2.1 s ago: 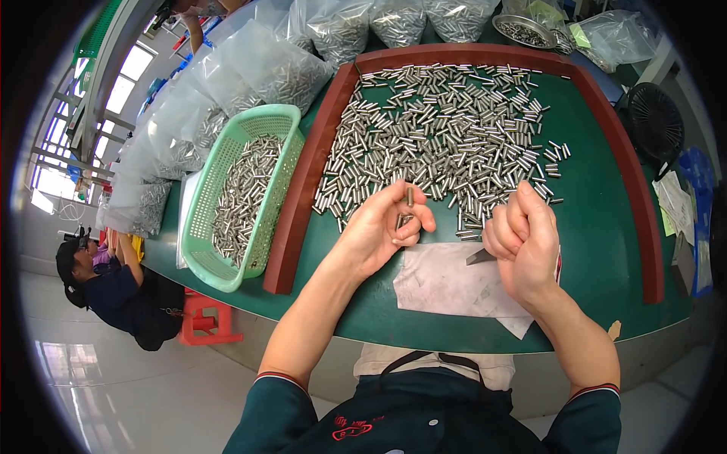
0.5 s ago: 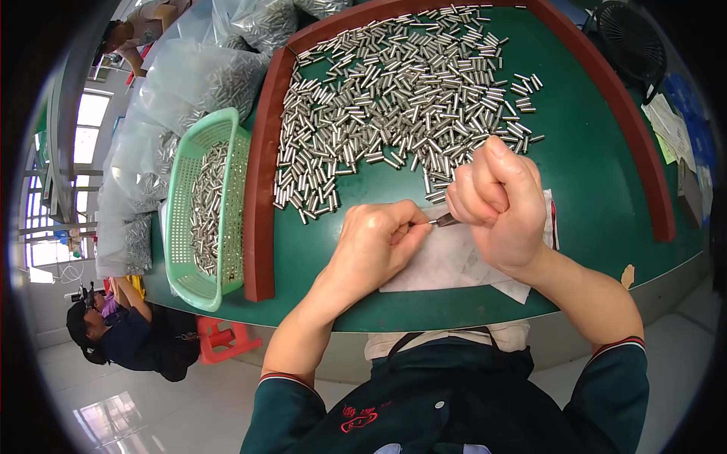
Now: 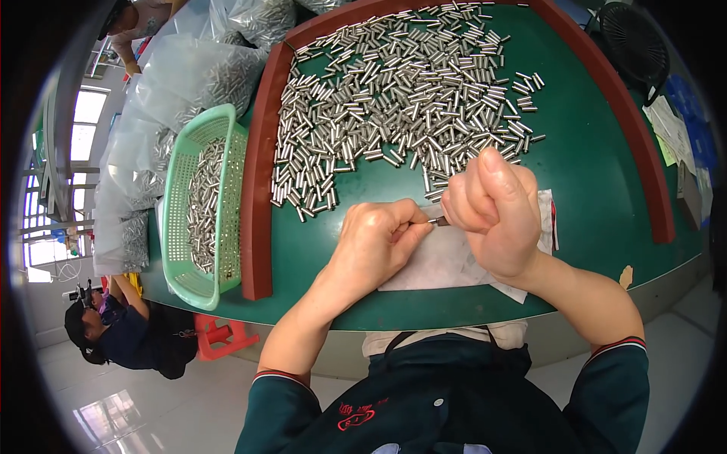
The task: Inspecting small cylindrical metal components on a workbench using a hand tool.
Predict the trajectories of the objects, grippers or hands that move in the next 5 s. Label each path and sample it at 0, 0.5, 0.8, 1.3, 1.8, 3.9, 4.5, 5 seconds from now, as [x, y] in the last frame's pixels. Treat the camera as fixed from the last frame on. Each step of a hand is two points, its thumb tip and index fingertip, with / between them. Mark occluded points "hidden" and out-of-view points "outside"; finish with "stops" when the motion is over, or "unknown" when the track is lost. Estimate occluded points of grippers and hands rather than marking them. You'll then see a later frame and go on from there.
handful of steel pins: hidden hidden hidden [351, 189] hidden [336, 175] hidden hidden
small steel pin: [432, 221] [429, 219] [381, 174] hidden hidden hidden hidden hidden
left hand: [420, 228]/[414, 227] [419, 224]/[413, 222] [368, 176]/[378, 176] [325, 148]/[363, 165] [337, 174]/[331, 168] [320, 152]/[346, 158] [368, 172]/[362, 166] [365, 168]/[377, 160]
right hand: [483, 155]/[495, 214] [488, 135]/[502, 203] [481, 145]/[501, 206] [484, 135]/[505, 197] [487, 130]/[505, 190] stops

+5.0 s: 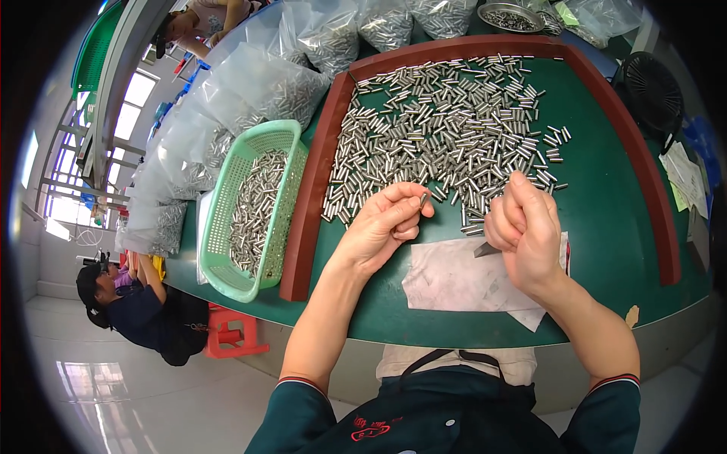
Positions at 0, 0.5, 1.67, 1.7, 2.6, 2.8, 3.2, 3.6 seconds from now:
small steel pin: [424, 200] [421, 202] hidden hidden [464, 250] [463, 249] [433, 216] hidden

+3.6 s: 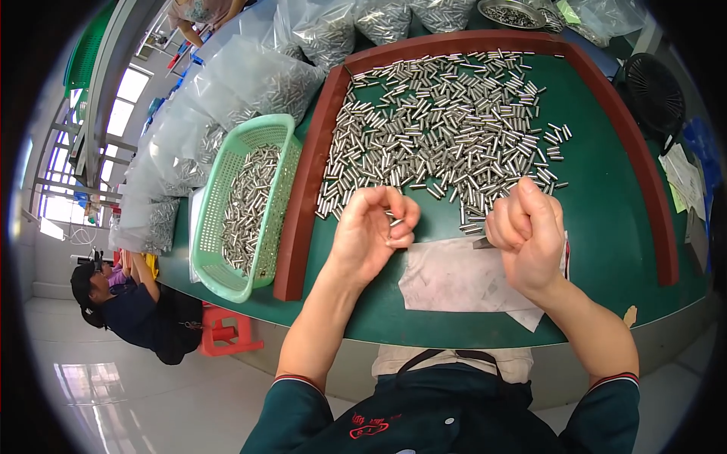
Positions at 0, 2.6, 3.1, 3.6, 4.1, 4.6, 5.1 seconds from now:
left hand: [376, 185]/[392, 213] [403, 195]/[420, 196] [408, 196]/[424, 200] [379, 173]/[395, 205] [415, 200]/[410, 195] [411, 207]/[413, 202] [419, 211]/[425, 207]

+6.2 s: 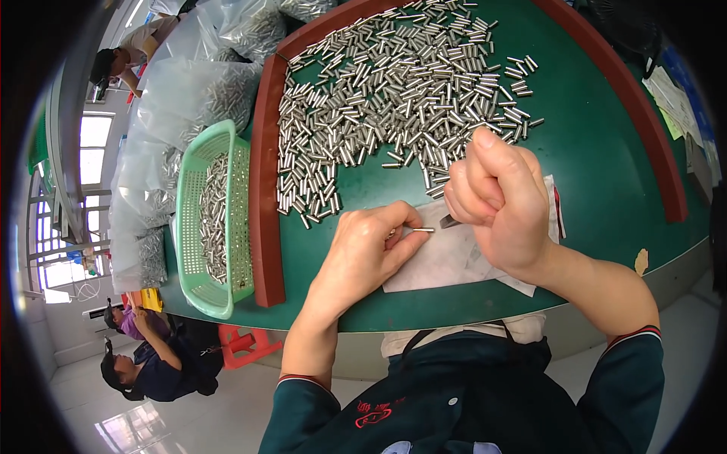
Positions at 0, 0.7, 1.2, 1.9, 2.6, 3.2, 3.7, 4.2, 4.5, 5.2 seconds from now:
handful of steel pins: [393, 233] [395, 231] [396, 230] [358, 205] hidden hidden hidden [369, 201] hidden hidden
small steel pin: [423, 229] [427, 227] [430, 225] [373, 182] hidden hidden hidden hidden hidden hidden
small steel pin: hidden hidden hidden hidden hidden [387, 167] [381, 167] [404, 189] [433, 222] [432, 221]
right hand: [482, 128]/[503, 198] [474, 133]/[497, 200] [466, 148]/[486, 218] [482, 129]/[503, 193] [477, 125]/[500, 188] [489, 124]/[506, 184] [476, 118]/[498, 181] [476, 122]/[499, 186] [477, 122]/[500, 186] [476, 132]/[499, 197]

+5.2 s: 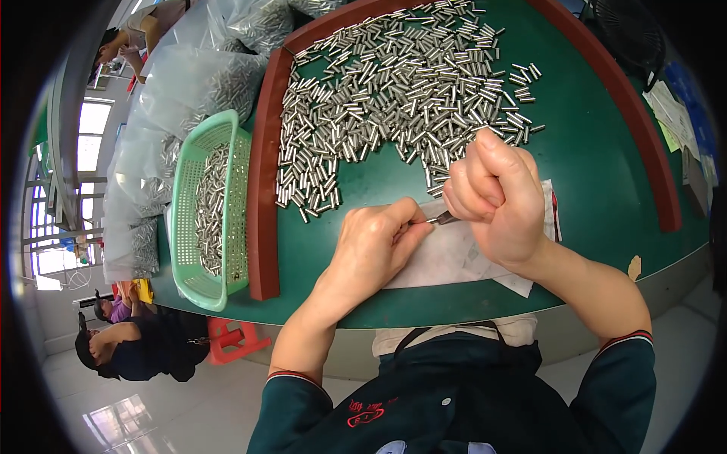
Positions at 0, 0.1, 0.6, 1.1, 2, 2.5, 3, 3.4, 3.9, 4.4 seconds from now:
small steel pin: [431, 220] [431, 220] [431, 220] [431, 222] [385, 187] hidden hidden hidden hidden hidden
small steel pin: hidden hidden hidden hidden hidden hidden hidden [402, 152] [427, 217] [421, 222]
left hand: [422, 228]/[411, 227] [422, 228]/[411, 227] [422, 227]/[411, 227] [422, 229]/[411, 228] [379, 191]/[380, 195] [352, 158]/[374, 177] [388, 166]/[391, 154] [389, 166]/[392, 156] [415, 222]/[411, 214] [412, 227]/[407, 220]

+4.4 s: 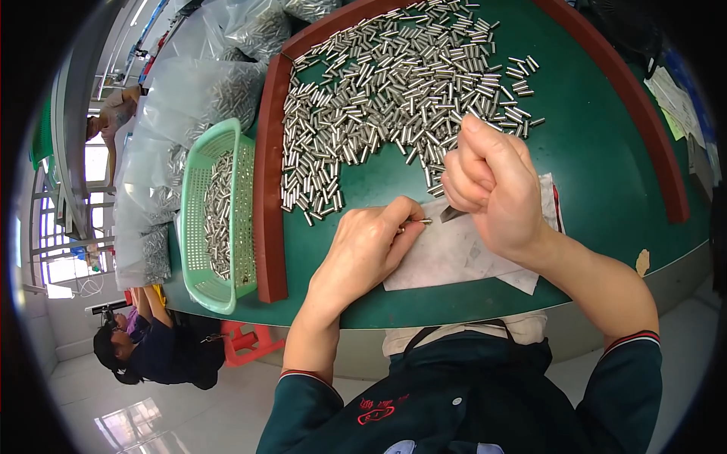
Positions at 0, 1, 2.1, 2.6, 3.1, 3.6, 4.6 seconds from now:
small steel pin: [424, 221] [424, 219] [396, 193] [400, 189] [399, 187] [373, 173] hidden
left hand: [415, 226]/[409, 220] [413, 225]/[406, 222] [378, 191]/[380, 190] [392, 194]/[396, 188] [387, 186]/[402, 185] [359, 172]/[389, 171] [319, 208]/[310, 200]

